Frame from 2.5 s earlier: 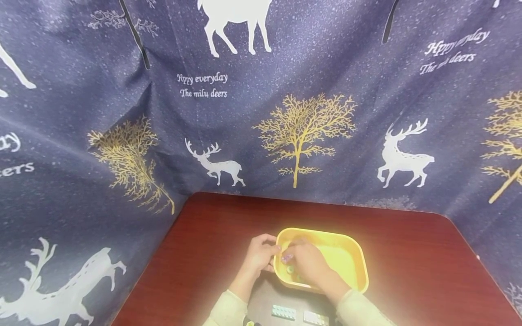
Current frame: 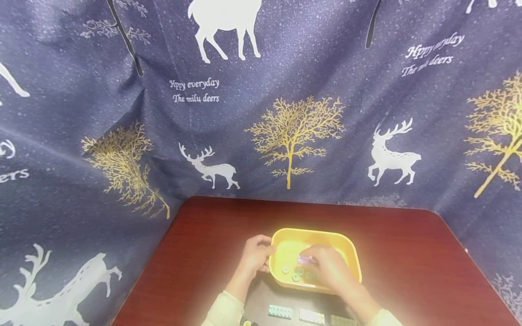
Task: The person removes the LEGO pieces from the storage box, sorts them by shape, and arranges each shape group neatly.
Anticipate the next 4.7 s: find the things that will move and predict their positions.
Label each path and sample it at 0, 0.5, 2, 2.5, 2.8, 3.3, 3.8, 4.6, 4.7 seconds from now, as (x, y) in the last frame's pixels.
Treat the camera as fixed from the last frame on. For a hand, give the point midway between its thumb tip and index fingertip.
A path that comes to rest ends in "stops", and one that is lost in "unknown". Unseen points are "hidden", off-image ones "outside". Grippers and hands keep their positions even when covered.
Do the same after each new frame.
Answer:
purple rectangular LEGO brick: (307, 259) (317, 262) (345, 275) (358, 284) (365, 289) (373, 303) (375, 318) (376, 322) (376, 323)
right hand: (301, 264) (311, 266) (339, 278) (352, 288) (356, 291) (363, 304) (366, 319) (371, 325) outside

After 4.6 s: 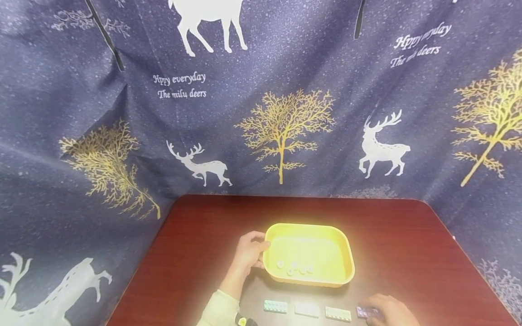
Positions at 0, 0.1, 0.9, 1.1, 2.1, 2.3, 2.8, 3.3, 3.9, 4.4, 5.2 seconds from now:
right hand: (363, 316) (363, 317) (350, 294) (346, 281) (318, 264) (313, 265) (310, 266) (306, 270) (308, 270) (306, 268) (298, 271)

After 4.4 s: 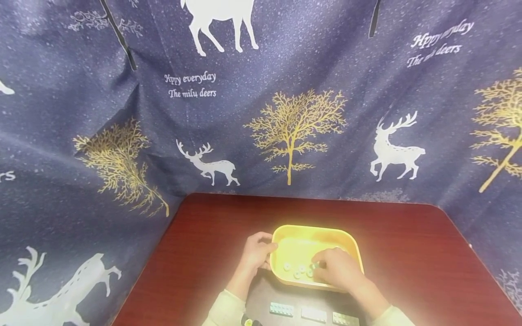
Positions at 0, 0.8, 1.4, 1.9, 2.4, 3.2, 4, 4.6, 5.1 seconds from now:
small round pale green LEGO piece: (314, 265) (308, 271) (296, 297) (287, 322) (287, 325) outside stops
right hand: (314, 271) (306, 274) (291, 303) outside outside outside (303, 278) (309, 269) (310, 276)

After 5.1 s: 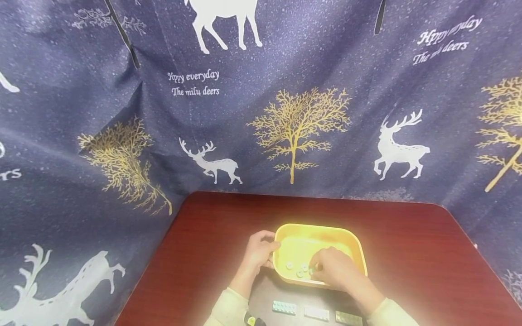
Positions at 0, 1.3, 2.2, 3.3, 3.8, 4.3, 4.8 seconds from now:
small round pale green LEGO piece: (312, 271) (317, 265) (311, 303) outside hidden hidden hidden
right hand: (313, 275) (315, 267) (308, 308) outside (304, 314) (312, 265) (308, 266)

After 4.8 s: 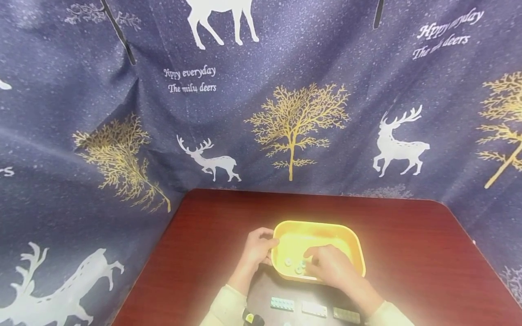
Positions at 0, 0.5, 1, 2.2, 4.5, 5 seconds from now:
small round pale green LEGO piece: (303, 264) (303, 263) (304, 264) (314, 264) hidden hidden

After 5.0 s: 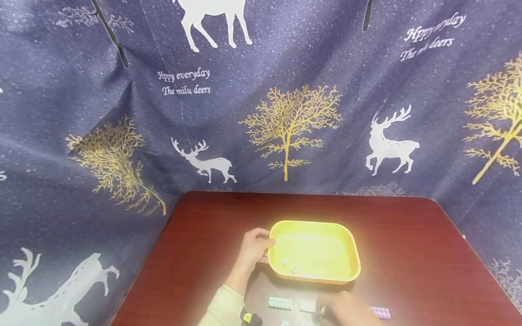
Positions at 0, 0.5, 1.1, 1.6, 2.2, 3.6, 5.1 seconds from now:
small round pale green LEGO piece: (294, 269) (294, 269) (294, 269) (295, 266) (296, 265) (316, 268) (337, 322)

